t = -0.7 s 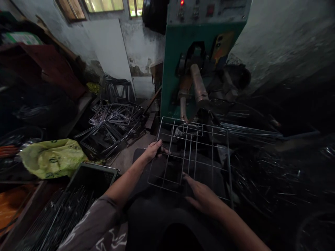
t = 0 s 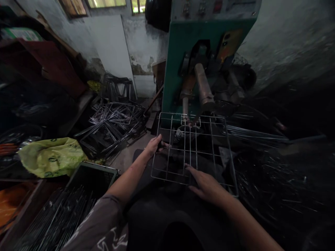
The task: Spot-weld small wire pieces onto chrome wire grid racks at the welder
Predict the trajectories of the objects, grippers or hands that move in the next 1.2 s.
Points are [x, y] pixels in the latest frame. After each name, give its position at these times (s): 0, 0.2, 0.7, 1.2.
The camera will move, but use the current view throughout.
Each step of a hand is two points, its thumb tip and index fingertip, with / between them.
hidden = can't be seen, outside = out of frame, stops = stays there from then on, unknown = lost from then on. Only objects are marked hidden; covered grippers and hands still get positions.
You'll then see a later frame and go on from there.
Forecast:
chrome wire grid rack: [193, 151] [193, 152] [193, 144] [195, 146]
right hand: [192, 186]/[185, 169] [194, 186]/[185, 168] [197, 179]/[192, 163] [206, 181]/[202, 175]

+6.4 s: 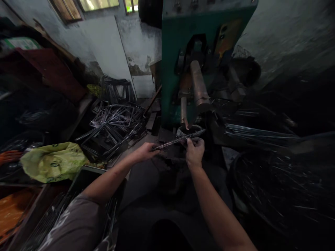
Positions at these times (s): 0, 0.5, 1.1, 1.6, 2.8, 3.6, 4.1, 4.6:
chrome wire grid rack: [179, 140] [178, 136] [177, 136] [179, 134] [182, 134] [187, 139] [188, 141] [189, 144]
left hand: [160, 152]/[159, 151] [160, 147]/[157, 148] [159, 147]/[157, 148] [164, 146]/[162, 146] [163, 145]/[157, 148] [164, 150]/[159, 151] [165, 152]/[159, 152] [167, 152]/[161, 153]

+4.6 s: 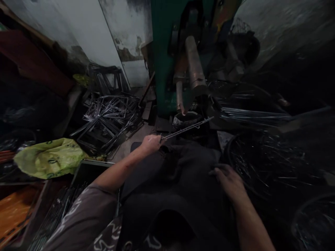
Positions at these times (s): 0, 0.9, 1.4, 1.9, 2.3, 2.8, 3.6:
chrome wire grid rack: [186, 129] [190, 119] [193, 116] [195, 112] stops
small bent wire piece: hidden [178, 128] [180, 125] [183, 120] [184, 118] hidden hidden
left hand: [165, 139]/[159, 140] [169, 133]/[163, 134] [172, 130]/[166, 132] [174, 126]/[169, 128] [176, 123]/[170, 126] [177, 122]/[172, 125] [183, 119]/[177, 122]
right hand: [216, 167]/[216, 166] [177, 129]/[183, 129] [179, 126]/[185, 127] [182, 122]/[188, 122] [184, 119]/[189, 120] [184, 118]/[189, 118] [186, 133]/[188, 132]

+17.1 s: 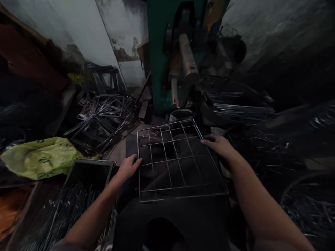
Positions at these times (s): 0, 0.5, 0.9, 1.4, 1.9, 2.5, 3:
chrome wire grid rack: [178, 159] [167, 153] [173, 162] [174, 162] [177, 160] stops
rectangular wire frame: [178, 160] [167, 154] [172, 163] [173, 163] [177, 161] stops
left hand: [141, 159]/[138, 158] [139, 151]/[137, 150] [148, 153]/[146, 154] [149, 151]/[147, 153] [150, 141]/[150, 144] [148, 146]/[149, 148] [148, 146]/[149, 148]
right hand: [202, 142]/[202, 141] [203, 134]/[200, 133] [276, 140]/[279, 139] [292, 142]/[292, 145] unknown

